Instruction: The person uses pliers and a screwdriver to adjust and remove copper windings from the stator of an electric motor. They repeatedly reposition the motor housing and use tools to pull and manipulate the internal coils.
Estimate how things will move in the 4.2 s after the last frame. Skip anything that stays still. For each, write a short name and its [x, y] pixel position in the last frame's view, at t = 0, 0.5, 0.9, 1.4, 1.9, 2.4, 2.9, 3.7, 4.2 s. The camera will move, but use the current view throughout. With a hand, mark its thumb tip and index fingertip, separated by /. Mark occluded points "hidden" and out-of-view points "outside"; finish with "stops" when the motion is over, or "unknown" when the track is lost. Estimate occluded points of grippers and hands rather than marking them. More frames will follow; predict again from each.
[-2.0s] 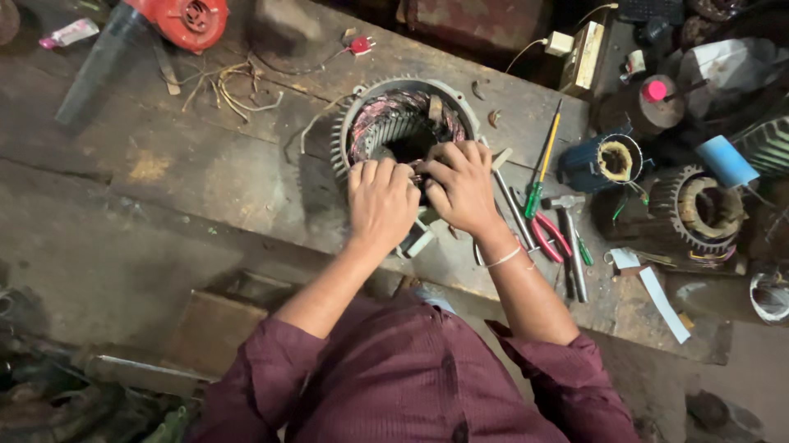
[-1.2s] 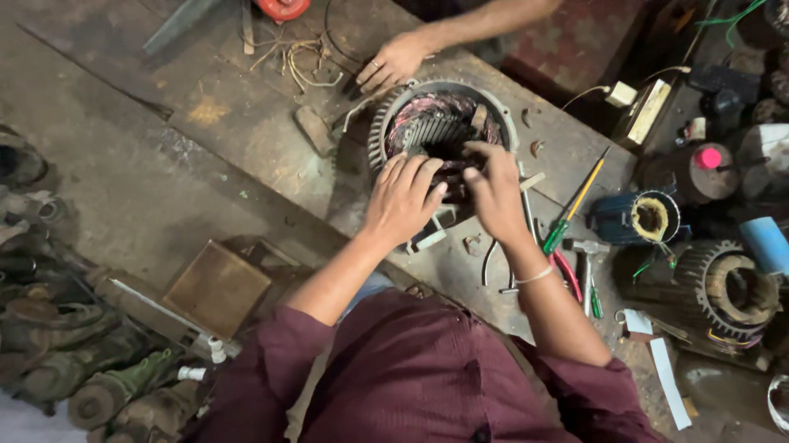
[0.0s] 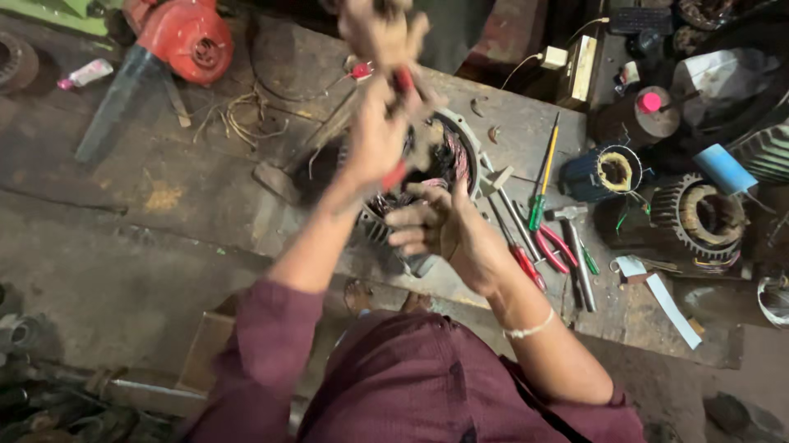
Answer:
large red-handled cutters: [402, 123] [472, 218] [443, 184] [425, 171] [434, 198] [441, 190] [434, 190] [464, 197] [524, 225]
left hand: [413, 89]/[420, 82] [481, 225]/[464, 224] [488, 285]/[494, 282] [510, 192]/[503, 169] [505, 279]/[508, 275] [501, 231]/[505, 190] [491, 227]/[491, 205] [441, 188]/[422, 170] [432, 192]/[415, 185]
right hand: [468, 180]/[408, 191] [470, 245]/[470, 204] [495, 181]/[496, 165] [427, 133]/[428, 129] [490, 220]/[475, 185] [492, 235]/[508, 264] [481, 244]/[487, 268] [483, 215]/[522, 198] [562, 258]/[582, 272]

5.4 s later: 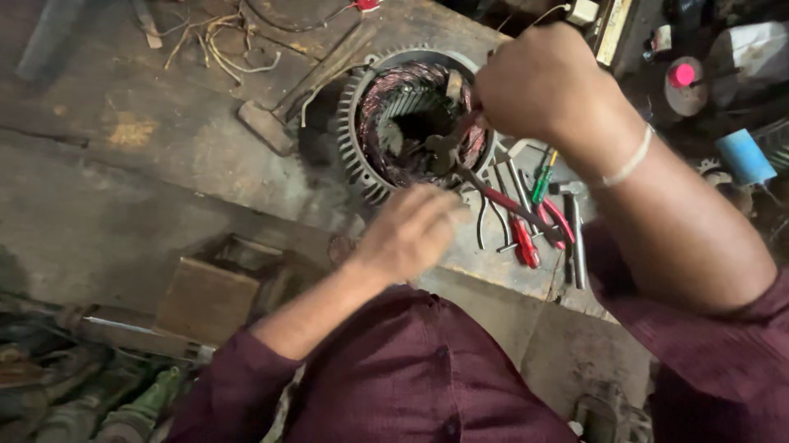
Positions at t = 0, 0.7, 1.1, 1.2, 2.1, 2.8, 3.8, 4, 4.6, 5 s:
finned motor housing with copper windings: [414, 123] [414, 123] [414, 123] [414, 123] [414, 123] [414, 123] [428, 113] [431, 110] [410, 107] [427, 110]
large red-handled cutters: [466, 160] [447, 156] [446, 165] [446, 166] [447, 170] [493, 189] [548, 175] stops
wooden-handled heavy hammer: [296, 98] [296, 98] [296, 98] [296, 98] [296, 98] [296, 98] [296, 98] [296, 98] [304, 58] [234, 19]
left hand: [458, 221]/[466, 208] [532, 192]/[534, 142] [528, 172]/[537, 133] [527, 169]/[535, 133] [525, 161]/[536, 135] [455, 186]/[465, 116] [424, 132]/[386, 44] [418, 122]/[399, 44] [280, 98]/[273, 81] [249, 80]/[220, 64]
right hand: [498, 112]/[511, 112] [531, 230]/[556, 131] [537, 194]/[559, 134] [542, 195]/[561, 136] [540, 171]/[555, 137] [469, 235]/[488, 236] [501, 174]/[558, 146] [440, 154]/[494, 76] [439, 130]/[465, 72] [450, 131]/[480, 79]

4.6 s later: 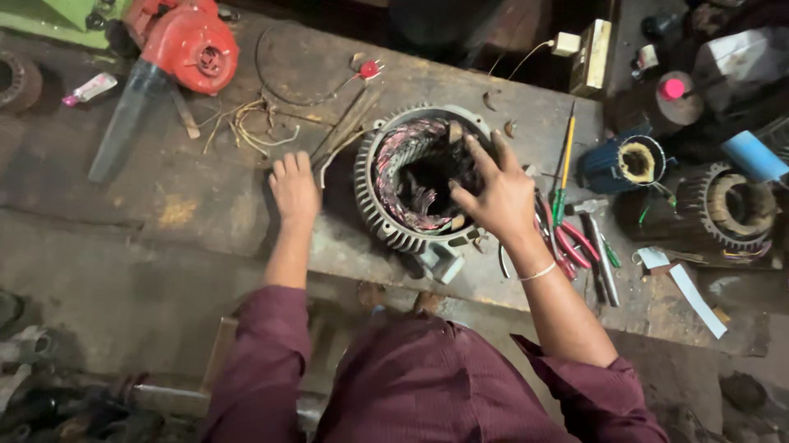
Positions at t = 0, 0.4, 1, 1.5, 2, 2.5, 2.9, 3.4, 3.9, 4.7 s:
finned motor housing with copper windings: [425, 175] [441, 176] [445, 182] [452, 174] [424, 185] [404, 175] [407, 186] [409, 192] [415, 166] [438, 63]
wooden-handled heavy hammer: [330, 141] [271, 120] [241, 138] stops
left hand: [313, 176]/[306, 162] [286, 164]/[262, 154] [370, 124]/[369, 119] [414, 105]/[433, 100] [359, 152]/[370, 134] [338, 213]/[329, 192] [361, 252]/[334, 233] [393, 235]/[388, 223] [411, 195]/[393, 191] outside
right hand: [454, 192]/[471, 140] [465, 192]/[486, 144] [470, 196]/[492, 155] [464, 222]/[503, 192] [470, 241]/[478, 217] [490, 132]/[491, 116] [487, 143]/[492, 117] [430, 270]/[484, 204] [444, 242]/[490, 172] [489, 100]/[502, 78]

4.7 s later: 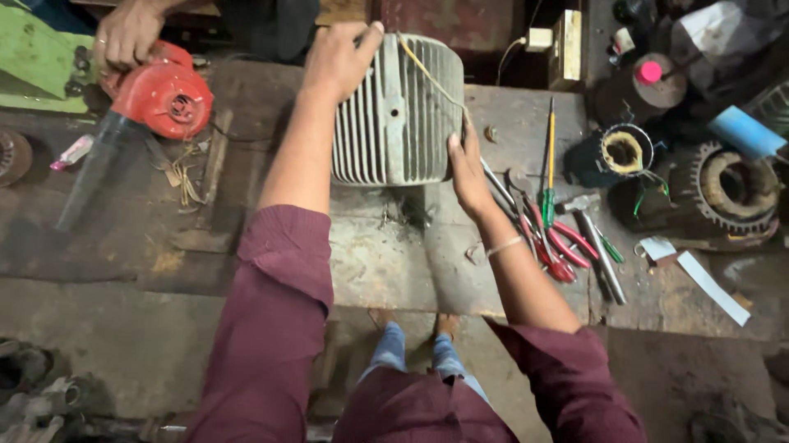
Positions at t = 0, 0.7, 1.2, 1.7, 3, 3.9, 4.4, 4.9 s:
finned motor housing with copper windings: [394, 111] [371, 135] [366, 153] [372, 181] [407, 209] [398, 197] [409, 199] [413, 202]
small steel hammer: [595, 242] [595, 242] [595, 242] [595, 242] [606, 229] [446, 302] [452, 259] [504, 223]
left hand: [379, 27]/[366, 42] [303, 87]/[295, 90] [305, 94]/[302, 106] [296, 134]/[295, 145] [431, 215]/[431, 180] [411, 192]/[422, 173] [420, 192]/[430, 170] [424, 191]/[433, 170]
right hand: [452, 139]/[464, 112] [443, 106]/[427, 99] [447, 159]/[439, 138] [450, 135]/[428, 132] [604, 249]/[622, 249] [486, 292]/[493, 276] [464, 274]/[472, 258] [509, 251]/[519, 244]

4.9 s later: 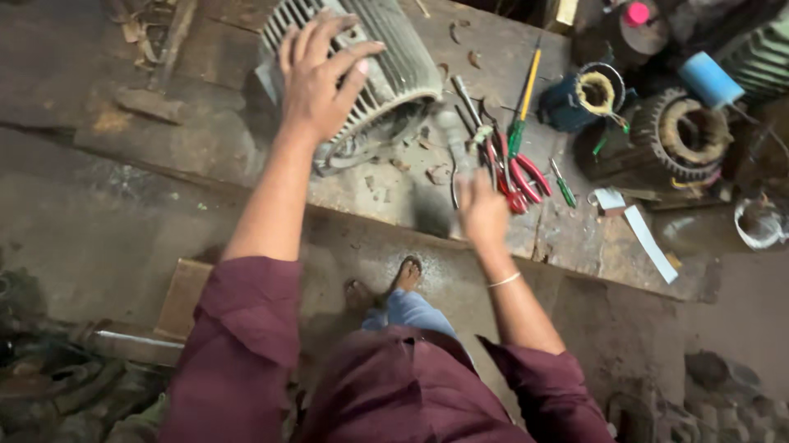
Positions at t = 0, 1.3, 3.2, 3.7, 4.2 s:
finned motor housing with copper windings: [351, 76] [344, 61] [335, 39] stops
small steel hammer: [456, 148] [539, 172] stops
red-handled screwdriver: [510, 192] [520, 207] [402, 138] [397, 138] [404, 137]
left hand: [364, 66]/[377, 48] [365, 78]/[376, 35] [329, 1]/outside unknown
right hand: [458, 180]/[470, 177] [519, 221]/[533, 213] [448, 186]/[417, 149] [424, 180]/[410, 149] [427, 166]/[418, 145]

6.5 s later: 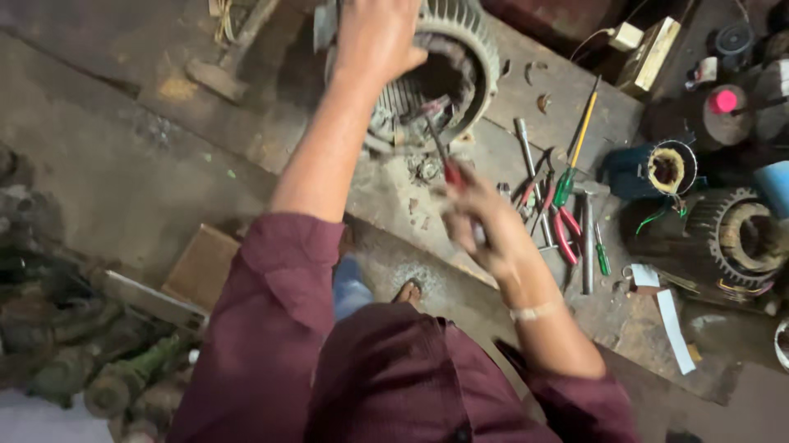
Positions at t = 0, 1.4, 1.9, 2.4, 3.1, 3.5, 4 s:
finned motor housing with copper windings: hidden [410, 82] [414, 51] [410, 55] [406, 47] [411, 45] [409, 39]
red-handled screwdriver: [446, 160] [467, 204] stops
right hand: [453, 196]/[448, 173] [480, 113]/[475, 80] [481, 71]/[478, 39] [472, 63]/[461, 33] [473, 62]/[463, 31] [476, 59]/[466, 28] [477, 51]/[469, 20]

